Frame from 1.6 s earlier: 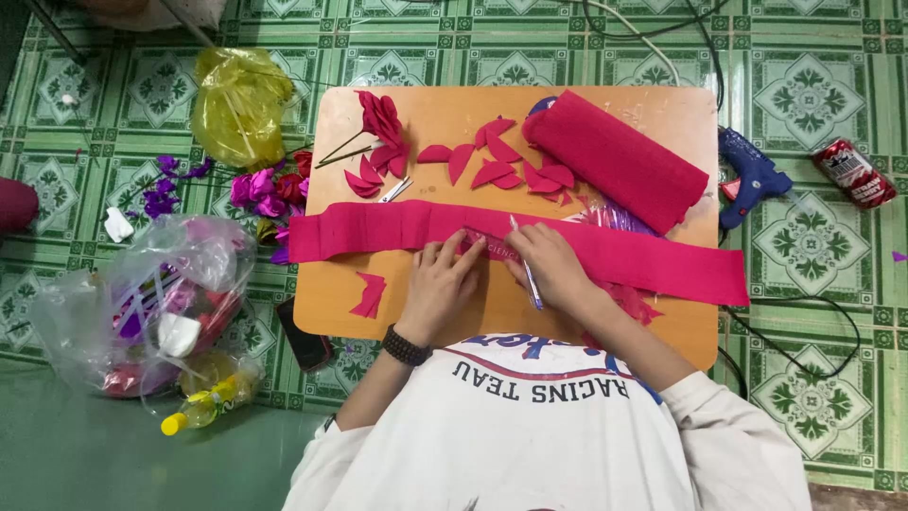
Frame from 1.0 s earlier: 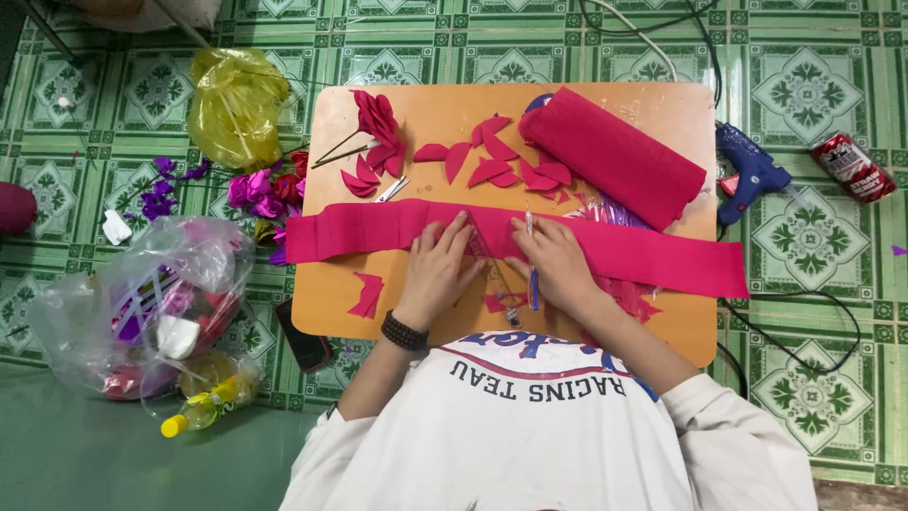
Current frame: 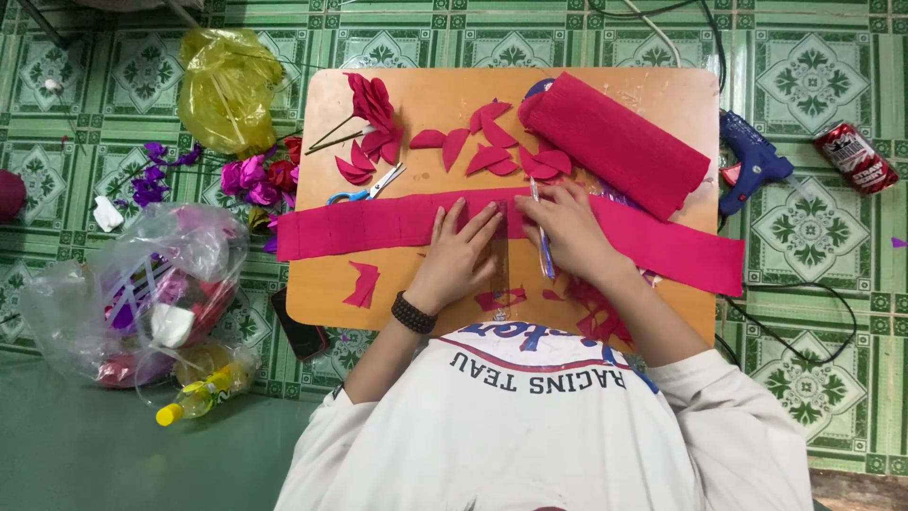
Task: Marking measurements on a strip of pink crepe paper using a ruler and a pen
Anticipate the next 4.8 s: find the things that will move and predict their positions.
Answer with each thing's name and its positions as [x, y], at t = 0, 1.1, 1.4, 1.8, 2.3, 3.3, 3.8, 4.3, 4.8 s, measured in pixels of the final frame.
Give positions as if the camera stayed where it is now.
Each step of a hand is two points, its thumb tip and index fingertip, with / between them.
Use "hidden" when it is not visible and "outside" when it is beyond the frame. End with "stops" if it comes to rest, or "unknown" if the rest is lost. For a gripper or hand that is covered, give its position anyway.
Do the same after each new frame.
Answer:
blue ballpoint pen: [542, 231] [547, 222] [546, 228] [546, 226] [544, 227] [544, 240] [542, 232] [549, 229] [564, 194]
right hand: [526, 231]/[519, 206] [521, 202]/[531, 219] [519, 205]/[530, 223] [521, 204]/[530, 222] [519, 205]/[530, 223] [515, 220]/[532, 237] [519, 214]/[530, 227] [521, 209]/[529, 225] [543, 167]/[530, 192]

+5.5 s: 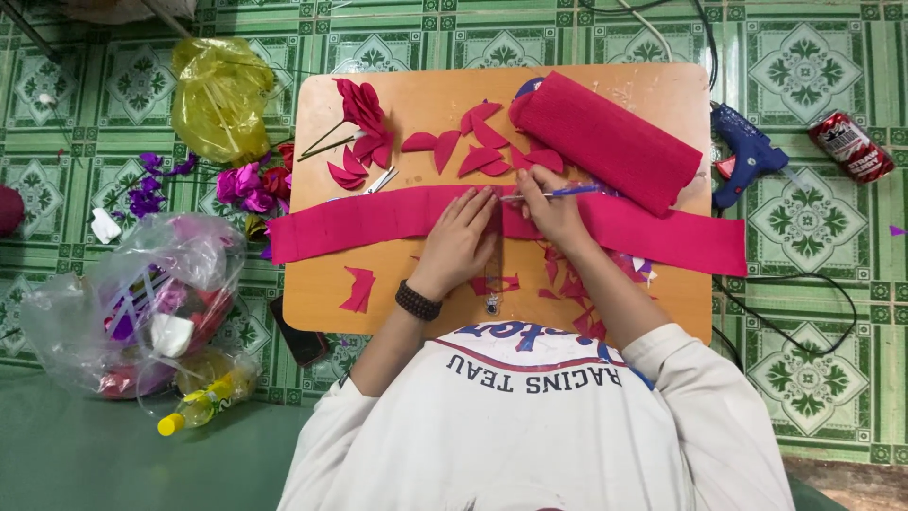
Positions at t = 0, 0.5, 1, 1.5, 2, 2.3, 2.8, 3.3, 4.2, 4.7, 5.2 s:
pink crepe paper strip: [509, 213] [510, 215] [511, 215] [512, 215] [512, 215] [512, 215] [510, 215] [511, 214] [509, 216] [507, 215] [492, 222]
clear plastic ruler: [494, 253] [491, 250] [491, 250] [492, 250] [492, 250] [492, 250] [492, 251] [493, 249] [462, 244] [460, 243] [532, 212]
blue ballpoint pen: [550, 193] [541, 203] [538, 202] [536, 203] [539, 202] [536, 202] [538, 213] [530, 213] [564, 195] [462, 256] [516, 225]
left hand: [492, 237]/[496, 197] [489, 237]/[492, 196] [490, 235]/[494, 196] [491, 235]/[493, 196] [490, 234]/[494, 195] [490, 234]/[495, 194] [491, 233]/[495, 195] [492, 233]/[496, 195] [452, 229]/[464, 202] [433, 236]/[431, 212] [414, 238]/[407, 210]
right hand: [521, 171]/[520, 195] [509, 181]/[519, 197] [507, 182]/[518, 197] [504, 184]/[515, 195] [506, 180]/[517, 194] [504, 183]/[515, 194] [501, 197]/[510, 212] [500, 194]/[516, 202] [534, 169]/[519, 185] [453, 265]/[459, 230] [504, 229]/[510, 211]

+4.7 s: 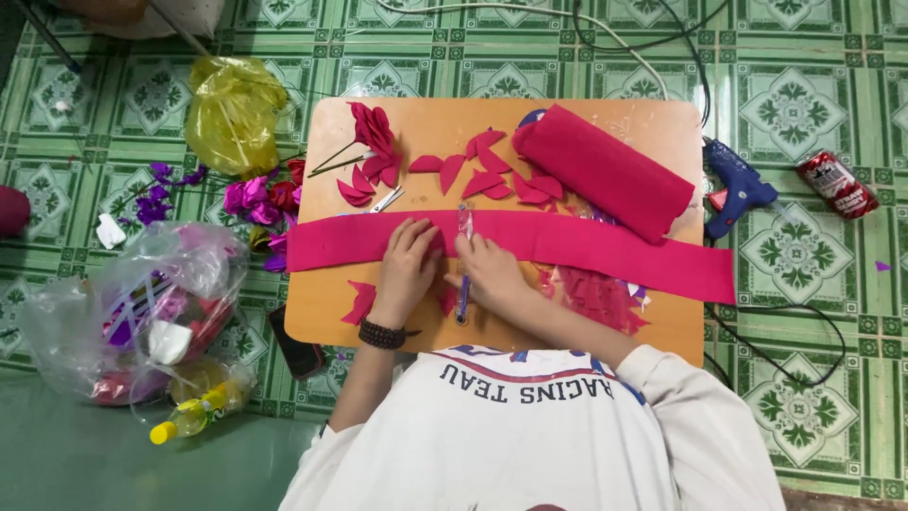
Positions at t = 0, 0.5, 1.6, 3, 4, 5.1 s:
clear plastic ruler: [464, 260] [535, 233] [523, 252] [526, 253] [527, 258] [527, 261]
blue ballpoint pen: [465, 273] [519, 244] [542, 277] stops
left hand: [438, 252]/[437, 229] [420, 253]/[414, 226] [468, 275]/[475, 249] [482, 280]/[488, 249] [498, 291]/[496, 252] [463, 283]/[467, 255]
right hand: [456, 281]/[463, 247] [508, 248]/[513, 231] [531, 263]/[533, 263] [534, 260]/[534, 260] [535, 263]/[534, 263] [539, 271]/[536, 263]

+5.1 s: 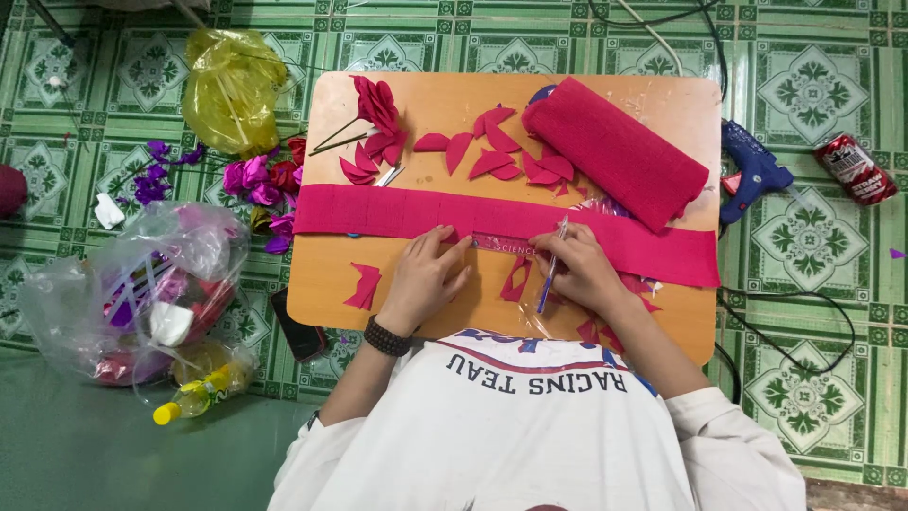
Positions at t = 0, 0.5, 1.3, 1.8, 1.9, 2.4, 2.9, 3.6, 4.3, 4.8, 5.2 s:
blue ballpoint pen: [552, 264] [553, 264] [550, 256] [559, 224] stops
left hand: [465, 270]/[469, 241] [466, 268]/[470, 242] [511, 276]/[515, 247] [519, 275]/[521, 249] [515, 274]/[519, 248] stops
right hand: [543, 259]/[540, 251] [541, 259]/[537, 247] [531, 254]/[535, 238] [515, 224]/[529, 225] stops

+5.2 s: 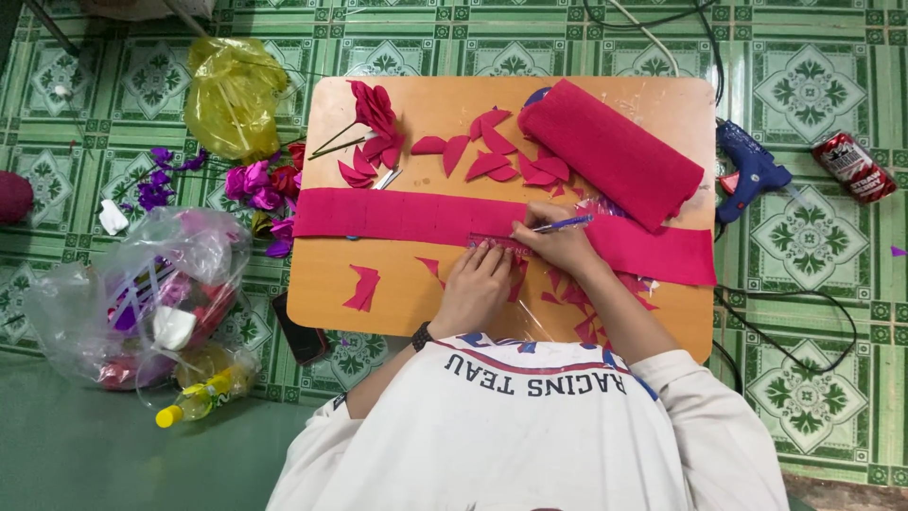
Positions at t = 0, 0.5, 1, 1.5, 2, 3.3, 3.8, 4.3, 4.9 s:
clear plastic ruler: [525, 251] [526, 250] [527, 251] [537, 238] [535, 228] stops
blue ballpoint pen: [552, 227] [553, 225] [556, 224] [567, 214] [570, 204] [556, 222] [552, 219] [552, 208] [551, 206]
left hand: [508, 274]/[512, 249] [507, 273]/[512, 250] [507, 275]/[512, 250] [478, 258]/[476, 226] [476, 253]/[476, 226] [473, 247]/[475, 220] [472, 246]/[473, 218] [495, 250]/[493, 211] [500, 255]/[494, 219]
right hand: [512, 227]/[528, 232] [515, 225]/[526, 229] [515, 223]/[527, 227] [521, 206]/[535, 211] [528, 184]/[539, 194] [515, 196]/[525, 202] stops

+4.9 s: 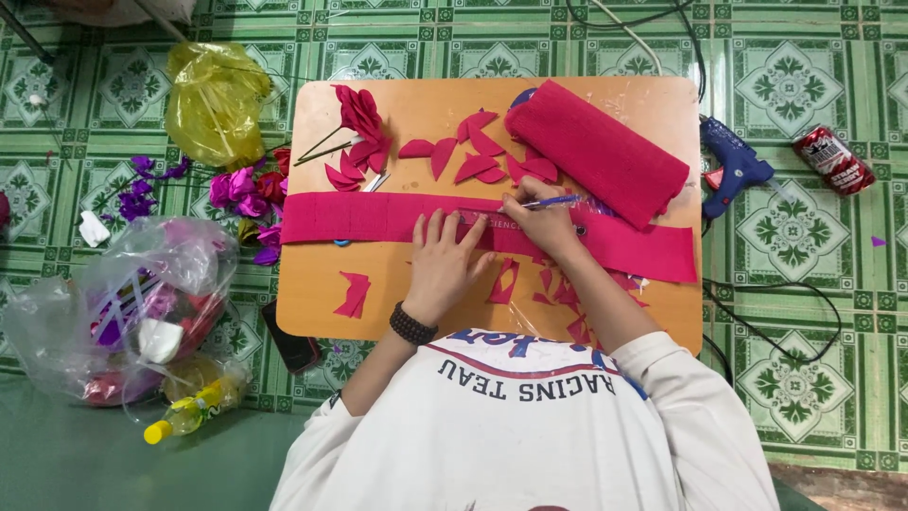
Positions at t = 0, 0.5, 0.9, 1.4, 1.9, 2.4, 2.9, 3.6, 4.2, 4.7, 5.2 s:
clear plastic ruler: [521, 224] [522, 224] [521, 224] [522, 225] [515, 238] [491, 265] stops
blue ballpoint pen: [539, 204] [540, 203] [540, 203] [540, 204] [570, 217] [547, 250] [534, 245] [542, 239] [547, 225] stops
left hand: [490, 255]/[483, 219] [491, 256]/[483, 221] [491, 256]/[485, 220] [491, 257]/[484, 219] [487, 254]/[482, 219] [499, 249]/[475, 223] [502, 253]/[490, 209] [502, 269]/[503, 219] stops
right hand: [502, 200]/[516, 207] [503, 199]/[516, 205] [503, 199]/[516, 205] [503, 196]/[518, 204] [549, 187]/[535, 187] [525, 239]/[522, 222] [515, 235]/[512, 217] [522, 234]/[517, 214] [529, 208]/[522, 195] [524, 215]/[531, 227] [522, 215]/[529, 227]

